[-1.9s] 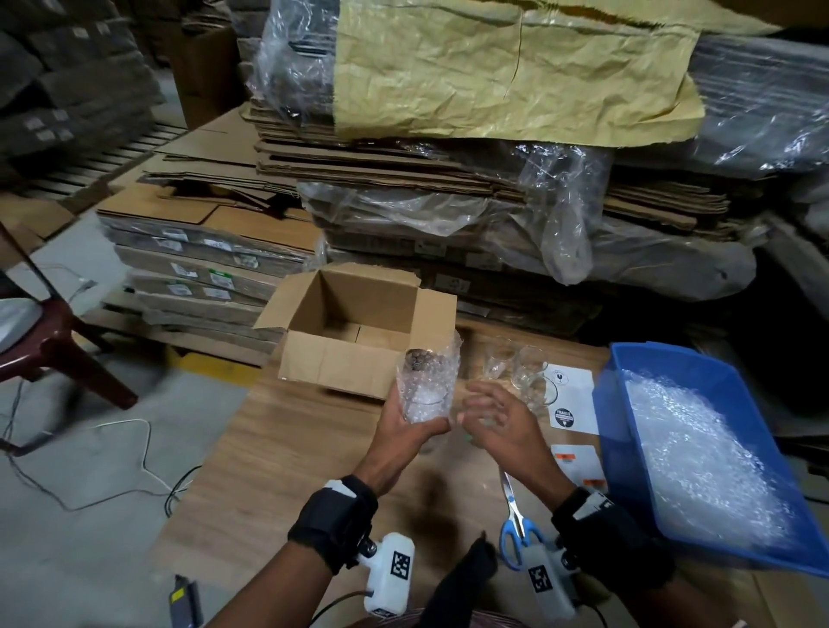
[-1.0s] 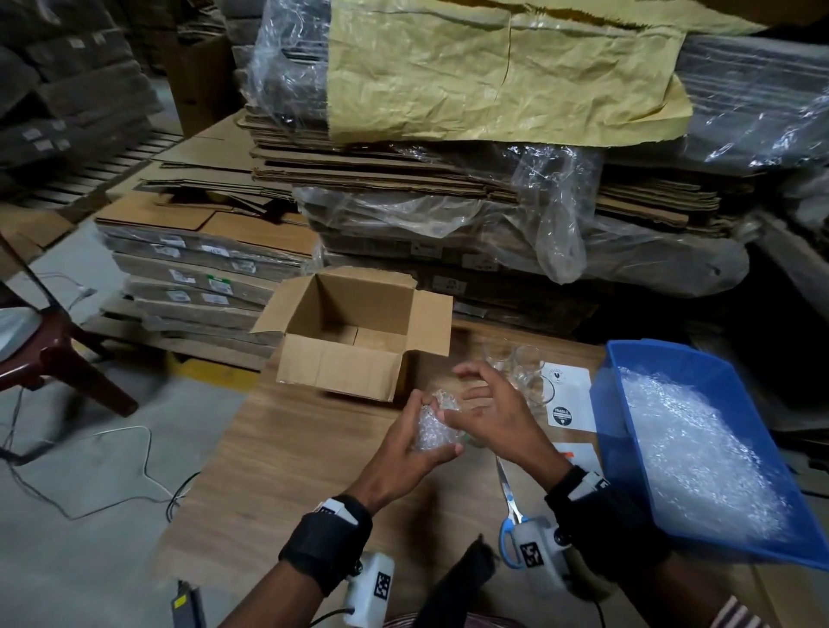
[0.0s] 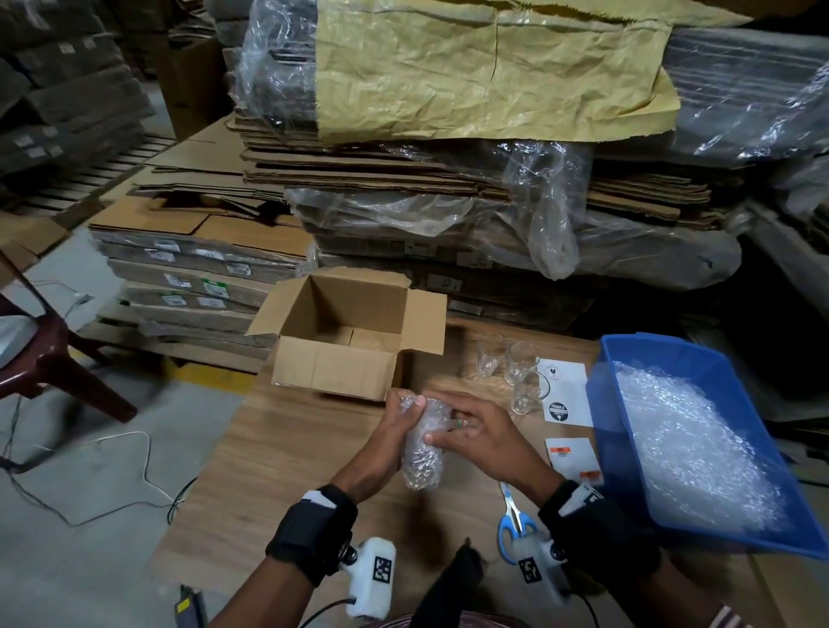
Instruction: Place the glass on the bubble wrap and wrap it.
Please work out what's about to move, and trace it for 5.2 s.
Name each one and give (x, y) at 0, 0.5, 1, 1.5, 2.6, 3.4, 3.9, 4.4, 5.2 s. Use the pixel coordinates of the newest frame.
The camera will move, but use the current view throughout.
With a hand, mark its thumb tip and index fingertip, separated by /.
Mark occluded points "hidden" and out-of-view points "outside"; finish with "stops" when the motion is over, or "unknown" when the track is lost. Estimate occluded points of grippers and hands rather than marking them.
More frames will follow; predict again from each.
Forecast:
glass wrapped in bubble wrap: (425, 443) (423, 429) (418, 415) (415, 406) (439, 406) (463, 413) (464, 419) (457, 407) (462, 405)
left hand: (427, 399)/(425, 402) (413, 376)/(426, 381) (396, 370)/(435, 382) (392, 366)/(431, 387) (456, 386)/(432, 371) (449, 382)/(456, 382) (459, 380)/(466, 381) (469, 383)/(456, 376) (476, 378)/(450, 368)
right hand: (426, 437)/(424, 391) (420, 418)/(420, 370) (410, 440)/(428, 366) (406, 493)/(413, 398) (424, 447)/(453, 395) (449, 447)/(454, 411) (465, 470)/(472, 422) (476, 449)/(482, 429) (466, 450)/(479, 435)

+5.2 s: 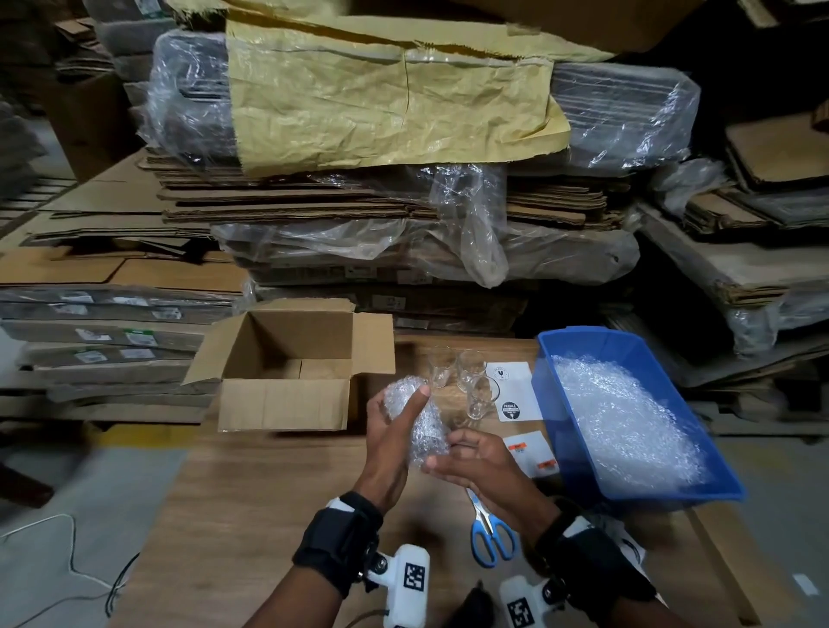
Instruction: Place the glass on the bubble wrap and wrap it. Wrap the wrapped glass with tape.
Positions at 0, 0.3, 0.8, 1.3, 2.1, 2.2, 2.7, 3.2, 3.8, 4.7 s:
glass wrapped in bubble wrap: (418, 420) (413, 405) (403, 404) (410, 401) (417, 399) (422, 401) (439, 407) (446, 426) (455, 464) (463, 483)
roll of clear packing tape: hidden hidden hidden (553, 512) (553, 512) (553, 512) (553, 512) (553, 512) (553, 512) (509, 468)
left hand: (429, 392)/(403, 385) (444, 408)/(407, 384) (434, 423)/(394, 389) (437, 399)/(405, 395) (434, 393)/(434, 397) (443, 393)/(435, 397) (461, 431)/(439, 372) (460, 458)/(454, 388) (469, 489)/(459, 429) (492, 506)/(494, 488)
right hand: (428, 464)/(439, 446) (427, 458)/(443, 445) (429, 444)/(431, 440) (431, 443)/(445, 423) (433, 438)/(444, 416) (433, 444)/(449, 420) (465, 405)/(467, 380) (456, 425)/(449, 408) (521, 482)/(531, 495) (515, 515)/(539, 471)

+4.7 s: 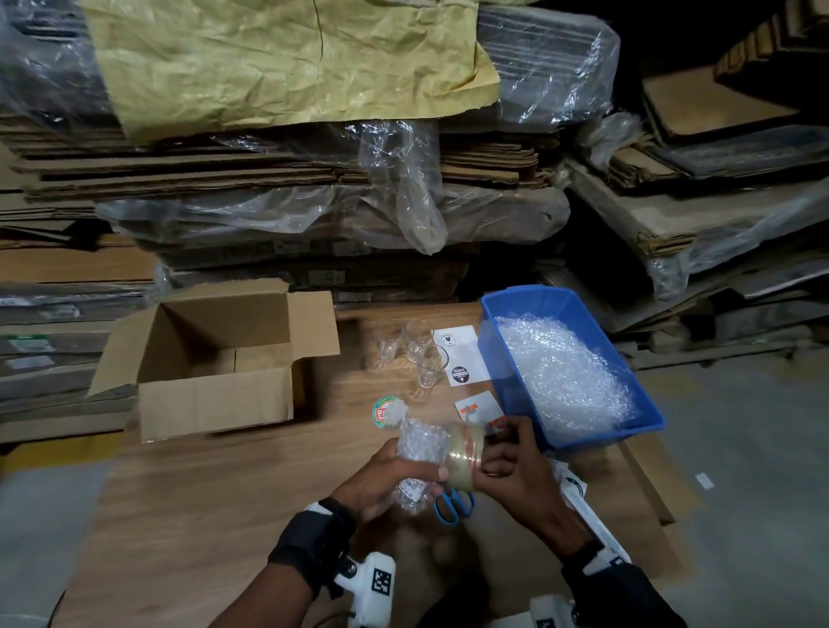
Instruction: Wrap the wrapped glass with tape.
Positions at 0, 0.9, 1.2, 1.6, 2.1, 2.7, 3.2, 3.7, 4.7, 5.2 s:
glass wrapped in bubble wrap: (420, 457) (413, 459) (417, 456) (398, 443) (388, 425) (391, 405) (385, 398) (384, 435) (371, 426) (372, 421)
roll of clear packing tape: (465, 456) (446, 456) (452, 447) (460, 445) (463, 450) (489, 422) (473, 406) (470, 435) (468, 400) (465, 396)
left hand: (450, 475)/(450, 456) (428, 494)/(432, 455) (430, 492)/(433, 457) (416, 475)/(416, 436) (411, 439)/(405, 398) (408, 437)/(412, 388) (416, 406)/(408, 384) (409, 413)/(409, 418) (395, 398)/(393, 394) (391, 389)/(404, 378)
right hand: (472, 477)/(491, 433) (449, 433)/(454, 447) (451, 437)/(452, 444) (469, 437)/(465, 438) (454, 427)/(442, 430) (437, 390)/(429, 384) (426, 395)/(411, 389) (402, 419)/(421, 408) (450, 389)/(427, 357) (436, 380)/(413, 358)

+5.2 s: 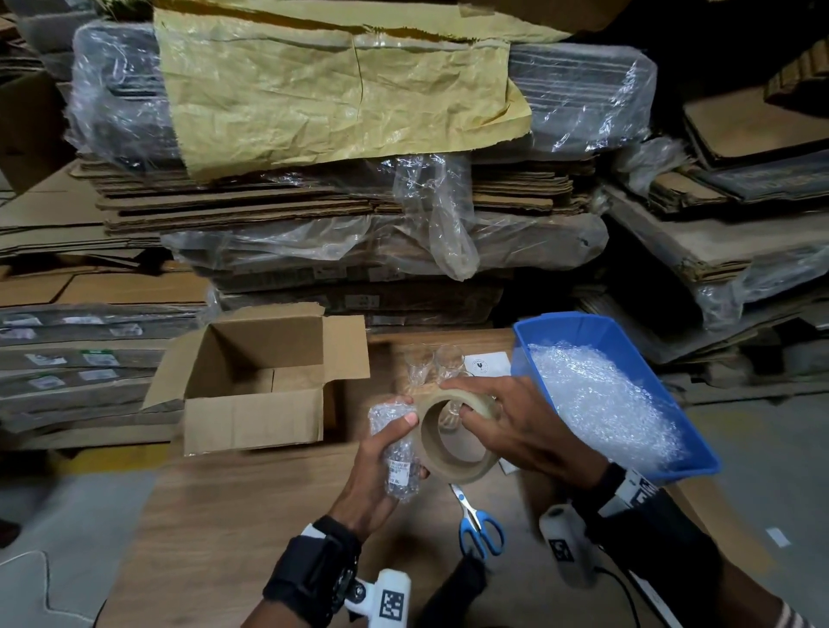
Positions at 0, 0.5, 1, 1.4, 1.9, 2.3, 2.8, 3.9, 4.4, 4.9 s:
glass wrapped in bubble wrap: (396, 448) (380, 401) (374, 390) (384, 386) (377, 374) (405, 370) (410, 353) (375, 356) (398, 360) (382, 378)
roll of clear packing tape: (459, 436) (462, 429) (442, 432) (450, 459) (421, 455) (427, 437) (420, 430) (434, 438) (446, 422) (447, 438)
left hand: (417, 416)/(430, 405) (394, 368)/(411, 370) (380, 360)/(393, 359) (390, 349)/(402, 349) (390, 349)/(371, 341) (415, 370)/(376, 328) (428, 355)/(436, 350) (401, 344)/(383, 343) (409, 367)/(385, 324) (408, 386)/(371, 357)
right hand: (462, 409)/(439, 386) (457, 412)/(435, 367) (456, 435)/(448, 389) (443, 446)/(422, 418) (404, 442)/(417, 411) (409, 415)/(413, 365) (415, 402)/(435, 353) (449, 427)/(434, 429) (434, 410)/(437, 392) (445, 445)/(441, 424)

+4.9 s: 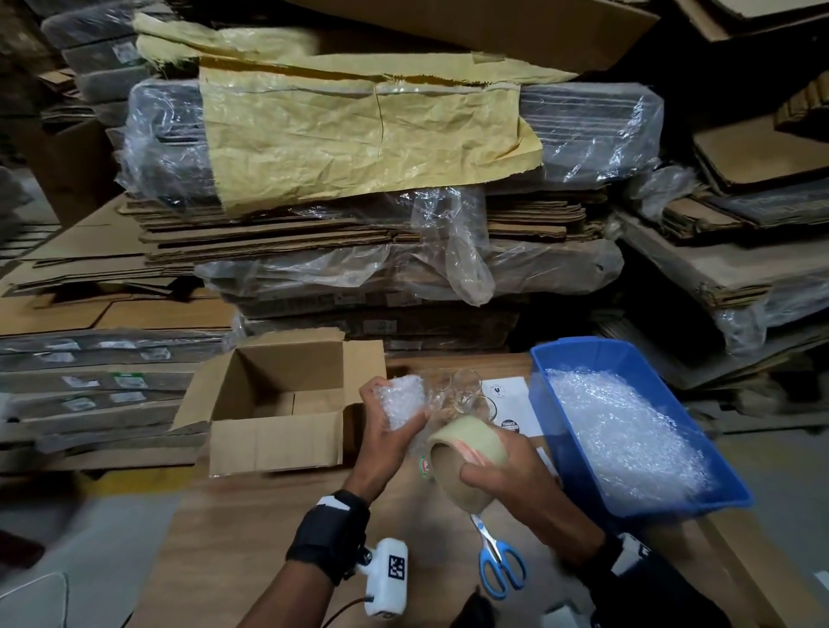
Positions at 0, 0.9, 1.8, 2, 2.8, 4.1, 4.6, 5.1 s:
glass wrapped in bubble wrap: (402, 401) (416, 398) (455, 424) (458, 420) (470, 457) (430, 437) (432, 428) (399, 420)
roll of clear packing tape: (466, 462) (459, 373) (487, 312) (478, 311) (480, 370) (466, 370) (491, 335) (471, 403)
left hand: (427, 410)/(391, 381) (455, 440)/(425, 369) (473, 477)/(453, 382) (470, 475)/(450, 370) (466, 512)/(466, 404) (463, 464)/(410, 388) (466, 445)/(425, 378) (411, 393)/(388, 381)
right hand: (464, 469)/(460, 449) (441, 398)/(455, 360) (469, 338)/(474, 282) (465, 350)/(468, 282) (463, 371)/(463, 354) (476, 384)/(504, 321) (519, 346)/(491, 294) (492, 397)/(459, 354)

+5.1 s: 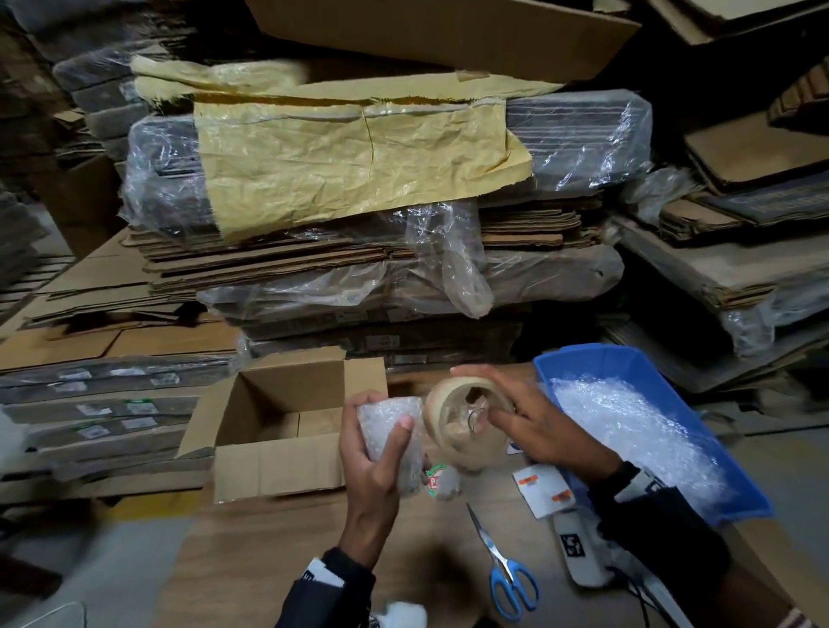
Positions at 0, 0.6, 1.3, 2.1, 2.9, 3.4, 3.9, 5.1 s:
glass wrapped in bubble wrap: (394, 442) (402, 451) (408, 435) (413, 422) (409, 388) (359, 385) (392, 394) (372, 419)
roll of clear packing tape: (469, 421) (476, 422) (482, 487) (454, 468) (457, 439) (461, 459) (470, 498) (435, 485)
left hand: (405, 414)/(383, 401) (411, 417)/(391, 410) (392, 393)/(398, 392) (409, 404)/(377, 388) (419, 388)/(447, 377) (371, 381)/(387, 362) (406, 399)/(394, 376) (345, 390)/(375, 386)
right hand: (490, 413)/(454, 371) (484, 406)/(467, 407) (466, 463)/(443, 443) (394, 483)/(418, 427) (419, 473)/(452, 396) (478, 452)/(447, 409) (488, 481)/(431, 450) (437, 488)/(429, 482)

